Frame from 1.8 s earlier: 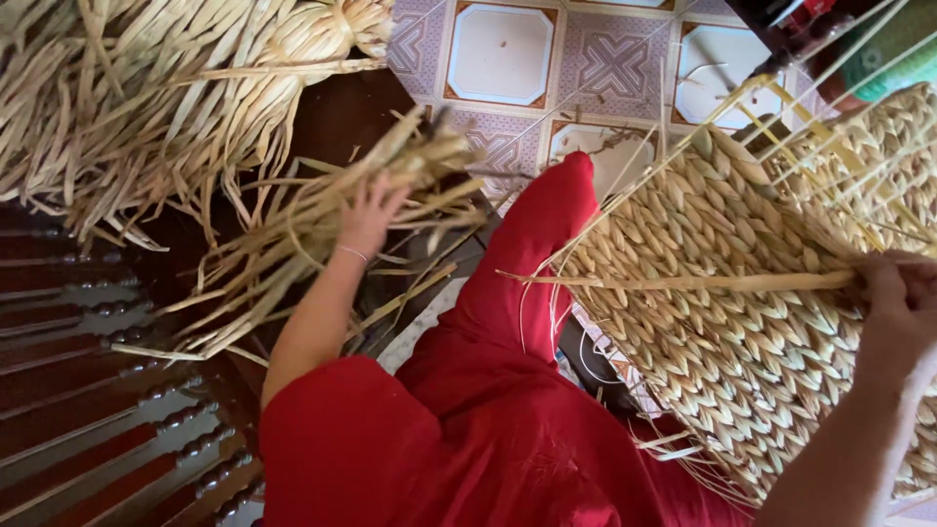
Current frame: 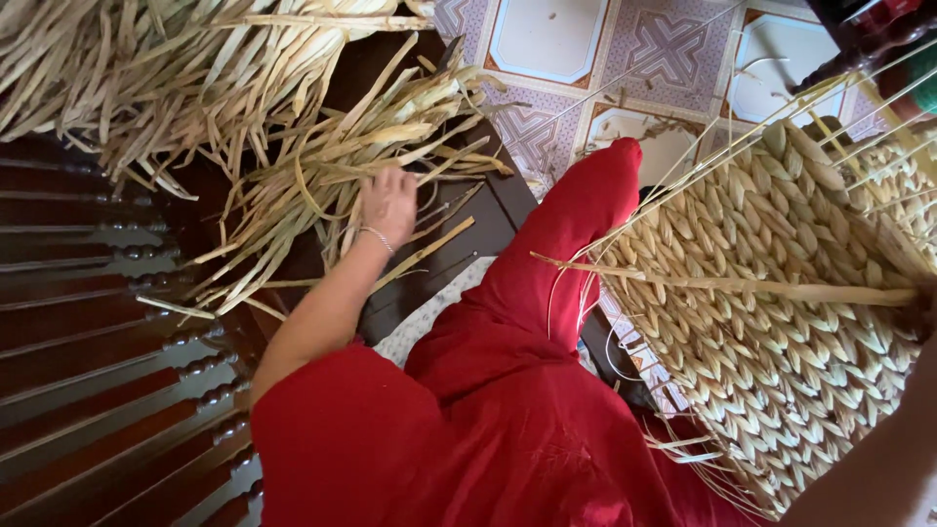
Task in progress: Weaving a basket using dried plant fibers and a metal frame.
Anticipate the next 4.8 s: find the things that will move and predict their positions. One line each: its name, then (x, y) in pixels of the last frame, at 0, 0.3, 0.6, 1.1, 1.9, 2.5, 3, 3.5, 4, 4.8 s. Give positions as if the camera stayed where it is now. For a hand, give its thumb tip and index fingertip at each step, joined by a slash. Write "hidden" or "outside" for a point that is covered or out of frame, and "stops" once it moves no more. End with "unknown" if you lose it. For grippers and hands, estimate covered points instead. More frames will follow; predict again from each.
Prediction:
partly woven basket on yellow metal frame: hidden (777, 314) (782, 316) (866, 396) (868, 376) (890, 382) (837, 372) (869, 378) (875, 379) (898, 381)
long dried fiber strand: hidden (741, 286) (738, 288) (773, 306) (787, 226) (799, 155) (708, 214) (844, 218) (761, 285) (874, 209)
pale dried fiber strand: (425, 252) (441, 237) (494, 225) outside (936, 157) (824, 163) (747, 167) outside (918, 155) outside
left hand: (413, 205)/(407, 188) (460, 230)/(454, 223) (514, 171)/(517, 173) (931, 297)/outside (932, 314)/(927, 286) (875, 200)/(900, 207) (893, 233)/(858, 234) (894, 289)/(875, 290) (841, 208)/(841, 207) (872, 184)/(870, 182)

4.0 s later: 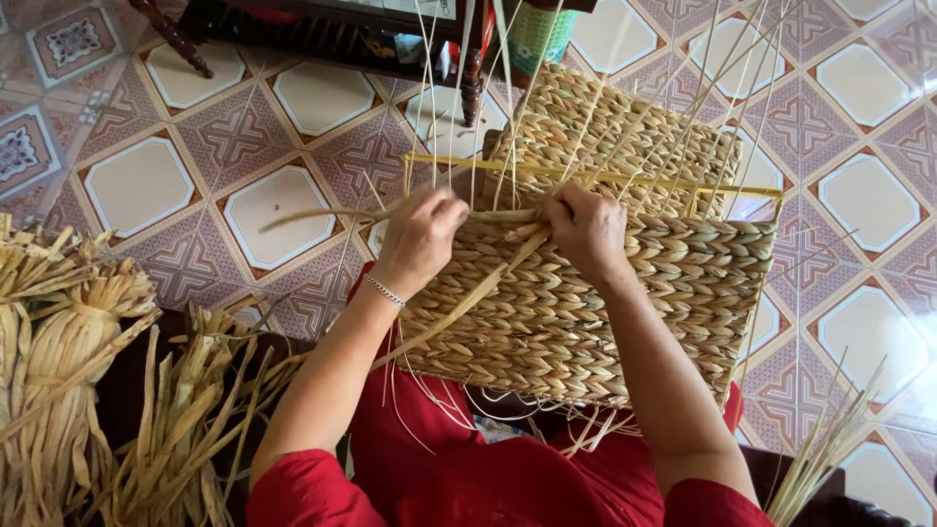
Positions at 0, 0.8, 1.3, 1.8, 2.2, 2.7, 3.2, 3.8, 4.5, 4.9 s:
long dried fiber strand: (468, 300) (465, 209) (443, 220) (421, 230) (465, 205) (389, 216) (488, 200) (476, 221) (450, 180) (419, 114)
pale dried fiber strand: (388, 215) (423, 133) (447, 77) (375, 86) (479, 305) (489, 306) (498, 300) (482, 298) hidden hidden
left hand: (464, 210)/(461, 212) (446, 198)/(442, 200) (496, 207)/(496, 208) (509, 238)/(513, 247) (483, 209)/(478, 172) (481, 191)/(472, 186) (483, 193)/(472, 192) (469, 219)/(461, 217) (460, 197)/(458, 195) (505, 184)/(501, 188)
right hand: (540, 196)/(548, 205) (514, 228)/(512, 216) (531, 214)/(546, 220) (524, 209)/(526, 195) (519, 218)/(519, 224) (526, 204)/(524, 201) (528, 204)/(525, 193) (523, 197)/(531, 201) (502, 214)/(497, 209) (519, 202)/(513, 195)

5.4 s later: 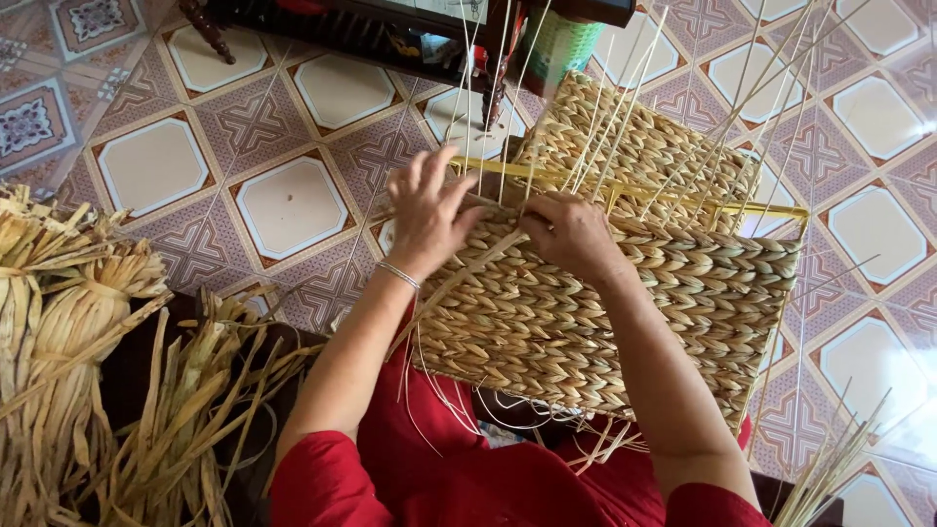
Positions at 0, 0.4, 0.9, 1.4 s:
partly woven basket on yellow metal frame: (603, 300) (594, 301) (586, 309) (577, 308)
pale dried fiber strand: (476, 201) (482, 209) (500, 213) (506, 208)
left hand: (485, 207)/(475, 174) (452, 202)/(436, 205) (472, 198)/(456, 200) (475, 191)/(458, 191)
right hand: (527, 219)/(523, 216) (653, 224)/(659, 219) (737, 337)/(747, 324) (723, 338)/(729, 327)

